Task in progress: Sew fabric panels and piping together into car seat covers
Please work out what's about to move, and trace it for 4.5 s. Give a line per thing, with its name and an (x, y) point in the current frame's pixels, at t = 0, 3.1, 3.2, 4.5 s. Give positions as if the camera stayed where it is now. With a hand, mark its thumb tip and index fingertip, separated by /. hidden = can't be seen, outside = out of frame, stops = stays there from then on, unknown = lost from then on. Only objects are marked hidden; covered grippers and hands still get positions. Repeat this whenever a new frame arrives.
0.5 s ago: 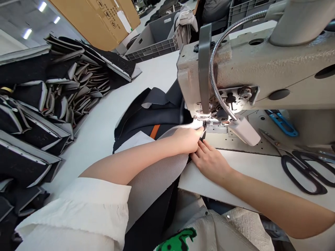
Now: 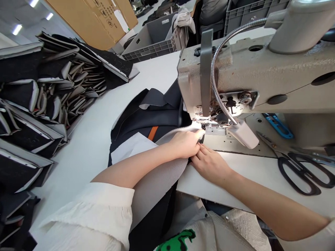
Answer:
black and grey seat cover with orange stripe: (153, 152) (162, 166) (162, 163) (163, 169)
left hand: (195, 144)/(202, 134) (183, 142)/(188, 129) (181, 143)/(190, 129) (194, 141)/(200, 143)
right hand: (194, 159)/(191, 153) (232, 239)/(235, 245) (224, 217)/(213, 214) (193, 162)/(188, 153)

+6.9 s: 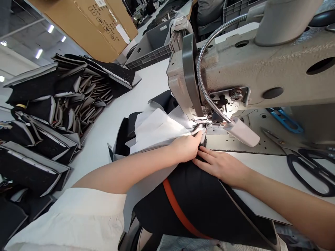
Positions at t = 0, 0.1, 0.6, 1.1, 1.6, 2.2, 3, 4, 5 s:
black and grey seat cover with orange stripe: (173, 169) (172, 169) (172, 167) (176, 165) (176, 166) (177, 169) (180, 168) (177, 163) (172, 164)
left hand: (193, 146)/(200, 131) (194, 146)/(201, 130) (192, 143)/(201, 132) (202, 138)/(202, 136) (191, 141)/(200, 130) (195, 149)/(203, 134) (194, 147)/(202, 132) (195, 139)/(204, 130) (195, 145)/(204, 130)
right hand: (207, 163)/(194, 160) (207, 162)/(194, 158) (209, 161)/(199, 159) (216, 154)/(204, 152) (210, 164)/(199, 157) (221, 157)/(204, 153) (227, 158)/(205, 158) (210, 174)/(195, 173) (209, 170)/(195, 166)

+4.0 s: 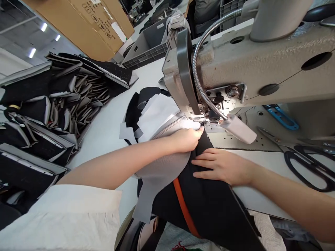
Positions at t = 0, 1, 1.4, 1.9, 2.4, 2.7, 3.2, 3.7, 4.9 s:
black and grey seat cover with orange stripe: (175, 162) (170, 162) (164, 167) (163, 172) (148, 171) (156, 163) (163, 163) (169, 161) (169, 158)
left hand: (193, 138)/(201, 128) (193, 143)/(201, 128) (180, 149)/(192, 136) (141, 206)/(144, 213) unknown
right hand: (208, 171)/(193, 171) (207, 167)/(193, 164) (198, 173)/(184, 164) (202, 189)/(184, 195) (174, 155)/(165, 151) (168, 155)/(161, 148) (168, 162)/(161, 172) (167, 182)/(159, 174) (207, 142)/(201, 138)

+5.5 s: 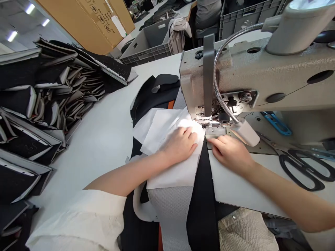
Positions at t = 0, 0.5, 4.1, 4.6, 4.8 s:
black and grey seat cover with orange stripe: (172, 160) (171, 165) hidden hidden (177, 146)
left hand: (196, 146)/(193, 141) (195, 155)/(195, 143) unknown
right hand: (213, 147)/(209, 143) (209, 202)/(195, 182) outside unknown

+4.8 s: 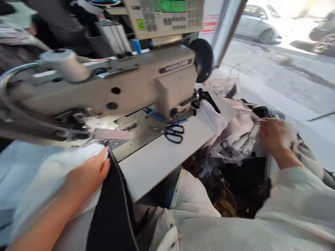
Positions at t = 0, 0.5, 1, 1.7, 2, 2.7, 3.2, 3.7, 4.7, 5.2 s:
black and grey seat cover with orange stripe: (73, 192) (59, 221) (31, 214) (63, 211) (64, 207) (67, 219) (69, 221) (69, 218) (71, 211) (65, 206)
thin black piping strip with white end: hidden (121, 189) (111, 194) (117, 191) (118, 189) (114, 199) (114, 199) (114, 199) (114, 199) (109, 188)
left hand: (109, 159)/(109, 149) (131, 225)/(119, 227) (72, 231)/(71, 246) (101, 179)/(97, 167) (103, 173)/(96, 174) (97, 179)/(106, 156) (103, 186)/(104, 160) (102, 186)/(104, 158) (97, 174)/(111, 154) (99, 173)/(108, 152)

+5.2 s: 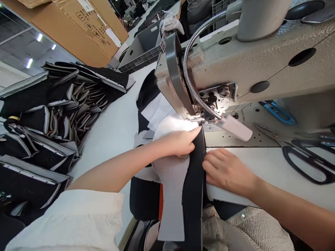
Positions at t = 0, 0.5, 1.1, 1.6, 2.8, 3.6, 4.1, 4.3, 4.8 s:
black and grey seat cover with orange stripe: (169, 155) (168, 155) (168, 155) (169, 153) (165, 144) (166, 144) (167, 141) (166, 141) (169, 143)
thin black piping strip with white end: (205, 174) (204, 165) hidden hidden hidden hidden hidden hidden hidden
left hand: (190, 144)/(199, 128) (188, 145)/(197, 130) (186, 153)/(195, 134) (186, 156)/(195, 134) (188, 138)/(202, 133) (192, 142)/(199, 136) (194, 136)/(199, 136) (183, 124)/(180, 127) (175, 127)/(171, 121)
right hand: (207, 167)/(209, 169) (182, 189)/(177, 191) (203, 188)/(191, 167) (207, 201)/(192, 174) (186, 165)/(182, 153) (197, 167)/(189, 157) (201, 159)/(192, 149) (202, 158)/(196, 152) (204, 159)/(200, 155)

